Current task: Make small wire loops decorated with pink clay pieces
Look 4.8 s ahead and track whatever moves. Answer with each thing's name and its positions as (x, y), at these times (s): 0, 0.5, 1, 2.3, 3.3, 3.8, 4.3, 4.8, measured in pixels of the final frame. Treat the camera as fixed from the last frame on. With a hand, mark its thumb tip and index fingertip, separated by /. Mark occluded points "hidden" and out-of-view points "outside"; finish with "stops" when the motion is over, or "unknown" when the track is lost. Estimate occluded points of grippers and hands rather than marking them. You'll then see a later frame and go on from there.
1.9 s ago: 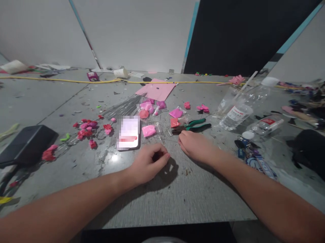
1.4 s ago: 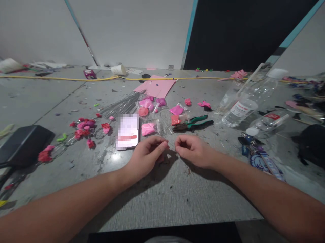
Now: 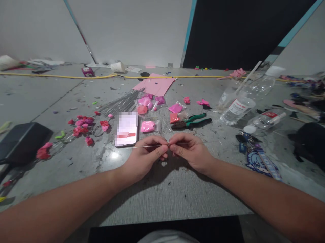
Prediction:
left hand: (170, 147)/(166, 147) (169, 148)/(167, 149) (169, 149)/(167, 150) (170, 151)/(168, 149) (169, 152)/(170, 151) stops

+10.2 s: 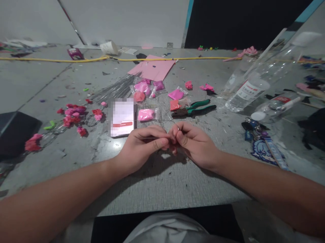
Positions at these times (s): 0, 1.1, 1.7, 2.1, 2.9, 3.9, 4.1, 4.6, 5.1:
left hand: (168, 142)/(170, 138) (169, 144)/(172, 143) (167, 147)/(174, 144) (165, 146)/(169, 145) (170, 152)/(174, 152) (165, 131)/(166, 136) (164, 128)/(165, 138) (164, 129)/(161, 141) (161, 126)/(161, 138)
right hand: (175, 133)/(175, 139) (174, 133)/(174, 139) (176, 133)/(176, 141) (171, 144)/(173, 145) (175, 135)/(176, 139) (172, 129)/(169, 133) (174, 125)/(173, 133) (174, 126)/(176, 137) (175, 125)/(177, 136)

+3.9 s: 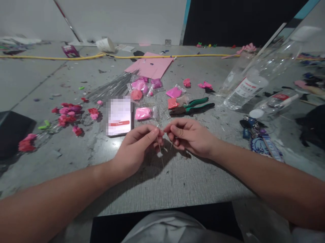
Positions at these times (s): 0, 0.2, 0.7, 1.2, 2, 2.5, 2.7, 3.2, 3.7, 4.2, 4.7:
thin silver wire: (161, 134) (161, 137) (163, 140) (163, 138) (165, 142) (166, 140) (167, 138) (165, 138) (165, 138) (159, 136) (161, 142)
left hand: (161, 129)/(162, 134) (161, 127)/(162, 137) (160, 127)/(157, 140) (157, 124)/(158, 137) (157, 124)/(159, 136) (157, 125)/(160, 135) (160, 127)/(163, 135) (159, 132)/(160, 137) (162, 135)/(162, 133) (159, 131)/(153, 130) (166, 135)/(165, 138)
right hand: (168, 127)/(166, 132) (171, 123)/(170, 131) (171, 124)/(173, 135) (171, 123)/(174, 135) (174, 121)/(175, 133) (174, 119)/(174, 131) (176, 118)/(175, 129) (174, 119)/(176, 129) (175, 117)/(178, 128) (165, 137)/(169, 128) (167, 146)/(160, 148)

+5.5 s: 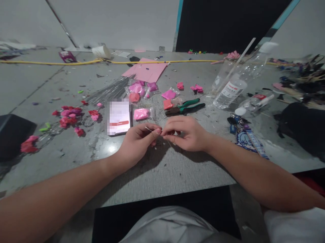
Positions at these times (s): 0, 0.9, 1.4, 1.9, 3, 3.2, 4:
left hand: (164, 130)/(162, 133) (158, 128)/(158, 132) (161, 129)/(158, 129) (160, 127)/(158, 131) (160, 128)/(157, 125) (159, 128)/(157, 122) (160, 128)/(158, 130)
right hand: (164, 138)/(162, 141) (168, 125)/(165, 130) (162, 126)/(165, 125) (161, 126)/(162, 124) (164, 130)/(165, 131) (166, 125)/(166, 125) (165, 127)/(165, 127)

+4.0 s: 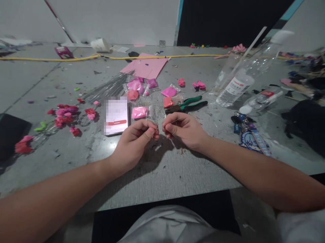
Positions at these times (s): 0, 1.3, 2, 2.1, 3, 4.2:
left hand: (158, 128)/(156, 131) (155, 128)/(158, 134) (160, 135)/(158, 131) (159, 134)/(157, 132) (158, 130)/(155, 135) (163, 134)/(156, 124)
right hand: (163, 128)/(164, 127) (166, 130)/(167, 132) (162, 131)/(165, 130) (163, 131)/(164, 132) (169, 124)/(172, 129) (168, 124)/(163, 126)

